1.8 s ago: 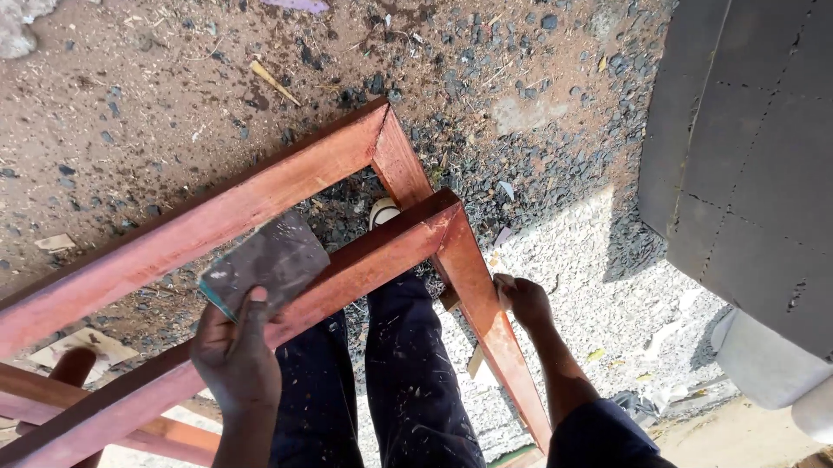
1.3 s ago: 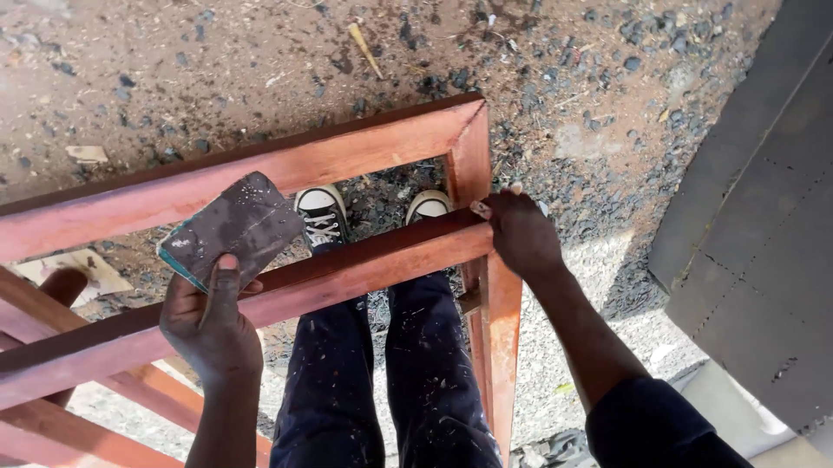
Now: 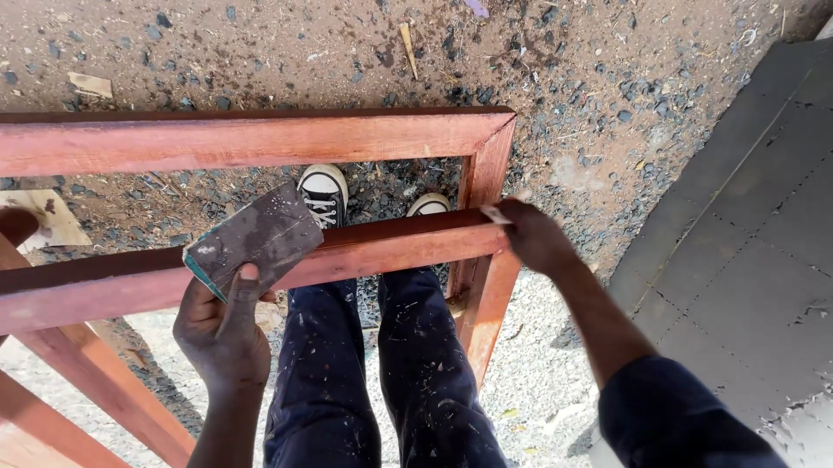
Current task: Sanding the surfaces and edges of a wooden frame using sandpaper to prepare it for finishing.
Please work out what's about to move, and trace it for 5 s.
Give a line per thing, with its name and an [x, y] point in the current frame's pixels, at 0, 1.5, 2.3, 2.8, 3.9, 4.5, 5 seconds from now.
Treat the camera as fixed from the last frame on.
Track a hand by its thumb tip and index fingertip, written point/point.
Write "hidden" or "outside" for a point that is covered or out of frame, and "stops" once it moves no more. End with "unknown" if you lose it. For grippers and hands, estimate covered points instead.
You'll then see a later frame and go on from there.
brown folded sandpaper with teal backing: [254, 242] outside outside outside [245, 230] [504, 210] [554, 226]
small pink-stained rag: [496, 214] outside [15, 269] [214, 83] [451, 110] [500, 191] [495, 262]
left hand: [247, 271]/[246, 271] outside outside outside [225, 246]/[230, 233] [499, 219]/[487, 203] [552, 233]/[542, 217]
right hand: [506, 225]/[492, 213] outside [11, 283]/[49, 278] [218, 125]/[212, 94] [455, 137]/[439, 105] [518, 193]/[508, 176] [495, 242]/[499, 266]

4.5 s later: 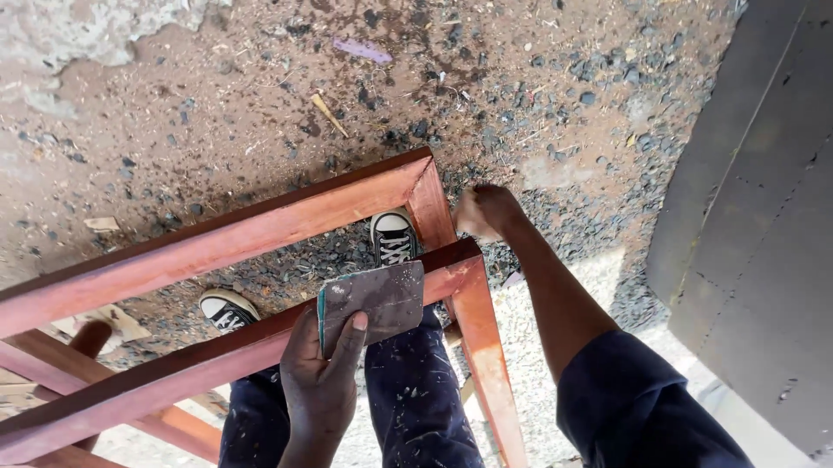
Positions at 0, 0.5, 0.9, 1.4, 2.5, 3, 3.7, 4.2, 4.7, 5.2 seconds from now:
brown folded sandpaper with teal backing: [371, 304] [452, 292] [483, 295] [532, 310] [570, 317] [536, 288] [456, 360] outside outside outside
small pink-stained rag: [469, 214] [483, 285] [536, 318] [501, 252] [474, 265] [491, 353] [486, 297] [423, 325] [257, 333] hidden
left hand: [360, 320]/[356, 299] [444, 304]/[438, 285] [479, 303]/[469, 286] [531, 319]/[520, 302] [571, 324]/[561, 312] [540, 293]/[525, 282] [449, 385]/[434, 348] outside outside outside
right hand: [487, 212]/[473, 197] [479, 265]/[490, 288] [537, 327]/[535, 331] [480, 277]/[498, 244] [482, 289]/[476, 289] [503, 377]/[493, 368] [493, 309]/[492, 299] [439, 344]/[439, 325] [250, 367]/[240, 354] [461, 386]/[467, 373]

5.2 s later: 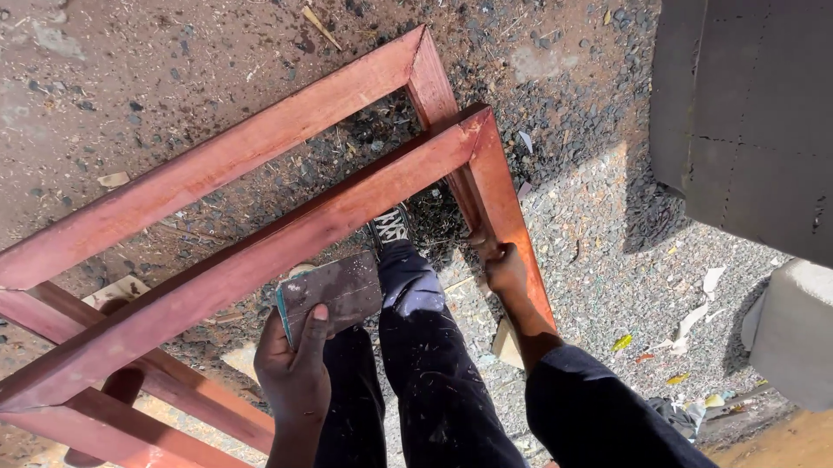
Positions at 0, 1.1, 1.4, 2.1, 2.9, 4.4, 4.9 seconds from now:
brown folded sandpaper with teal backing: [329, 296] [410, 304] [392, 300] [386, 301] [381, 303] [415, 316] [424, 316]
small pink-stained rag: hidden hidden hidden [445, 212] [423, 220] hidden [475, 249]
left hand: [319, 311]/[314, 297] [403, 312]/[406, 306] [385, 309]/[385, 303] [380, 307]/[380, 307] [376, 308]/[377, 306] [409, 321]/[407, 325] [420, 317]/[420, 324]
right hand: [495, 260]/[498, 251] [448, 197]/[488, 194] [369, 221]/[366, 215] [457, 229]/[461, 222] [441, 243]/[434, 225] [502, 320]/[501, 320] [461, 267]/[472, 244]

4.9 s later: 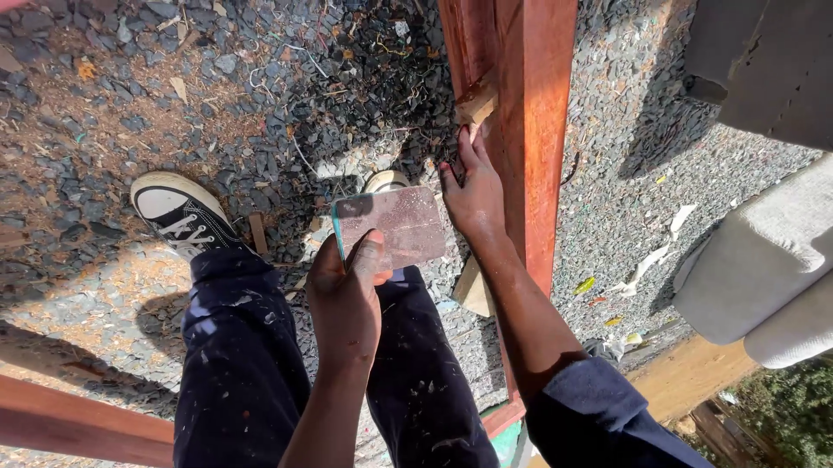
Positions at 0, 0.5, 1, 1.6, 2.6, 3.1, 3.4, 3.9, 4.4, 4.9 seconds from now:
brown folded sandpaper with teal backing: [389, 229] [402, 228] [386, 222] [351, 203] outside hidden hidden hidden hidden hidden
small pink-stained rag: [470, 129] [487, 232] [421, 147] [461, 13] [447, 23] [447, 23] [447, 23] [447, 23] [447, 23] hidden
left hand: [381, 230]/[380, 247] [395, 223]/[376, 222] [381, 219]/[378, 227] [346, 223]/[354, 209] [220, 326]/[242, 311] outside outside unknown
right hand: [441, 164]/[461, 126] [479, 240]/[481, 243] [416, 195]/[422, 156] [424, 68]/[480, 24] [299, 270]/[327, 277] unknown

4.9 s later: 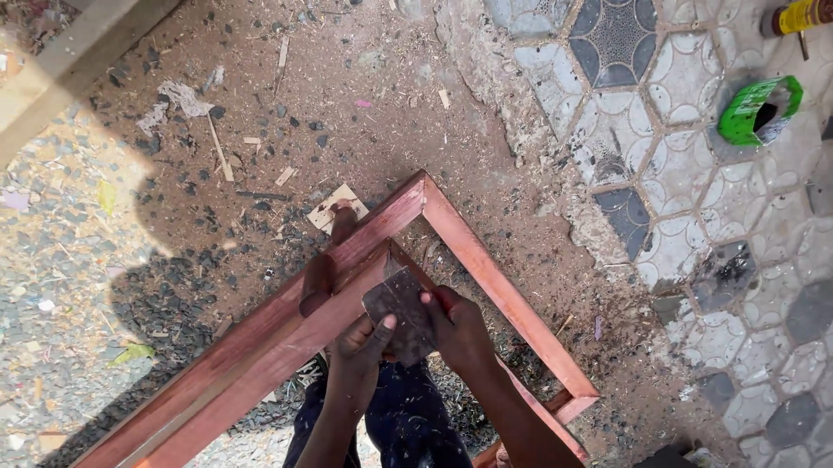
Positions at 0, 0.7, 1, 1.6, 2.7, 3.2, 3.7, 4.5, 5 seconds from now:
brown folded sandpaper with teal backing: [401, 315] [521, 355] [580, 336] [584, 157] outside outside outside stops
dark grey sandpaper with white patches: hidden hidden hidden hidden outside outside outside outside [770, 61]
left hand: [391, 321]/[404, 317] [559, 342]/[558, 350] [652, 332]/[650, 329] [676, 78]/[669, 104] outside outside outside outside outside
right hand: [425, 293]/[416, 298] [687, 316]/[632, 267] [786, 329]/[745, 270] outside/[811, 20] outside outside outside outside outside

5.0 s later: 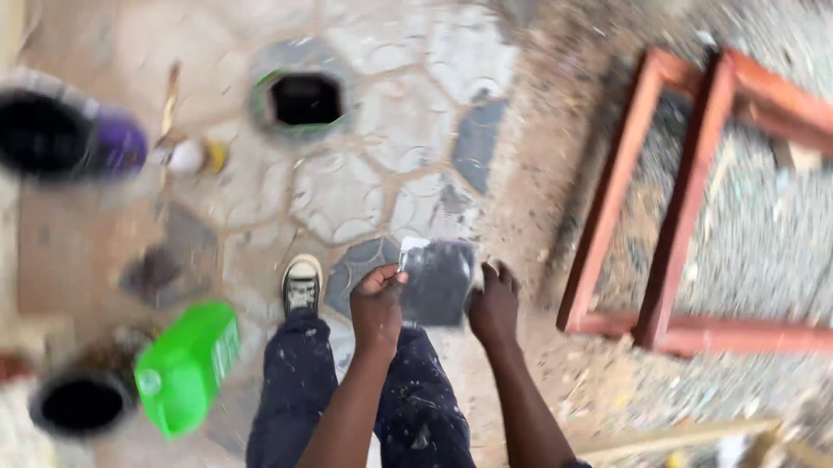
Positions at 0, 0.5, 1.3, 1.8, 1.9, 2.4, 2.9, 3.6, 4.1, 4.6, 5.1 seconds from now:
dark grey sandpaper with white patches: [436, 281] [474, 360] [565, 423] [537, 316] [566, 299] [543, 154] [588, 129] [605, 133] [591, 149] [601, 225] [601, 382]
left hand: [398, 277]/[399, 272] [523, 362]/[508, 341] [659, 455]/[645, 450] [601, 324]/[594, 328] [638, 300]/[632, 309] [607, 123]/[595, 136] [630, 90]/[630, 104] [633, 103]/[632, 115] [633, 117]/[631, 129] [648, 214]/[636, 213] [686, 379]/[682, 378]
right hand: [455, 299]/[483, 268] [527, 409]/[538, 390] [650, 454]/[632, 450] [679, 381]/[660, 402] [694, 340]/[676, 365] [576, 196]/[569, 199] [595, 180]/[592, 161] [612, 94]/[619, 66] [602, 224]/[598, 225] [685, 226]/[688, 224] [667, 386]/[653, 374]

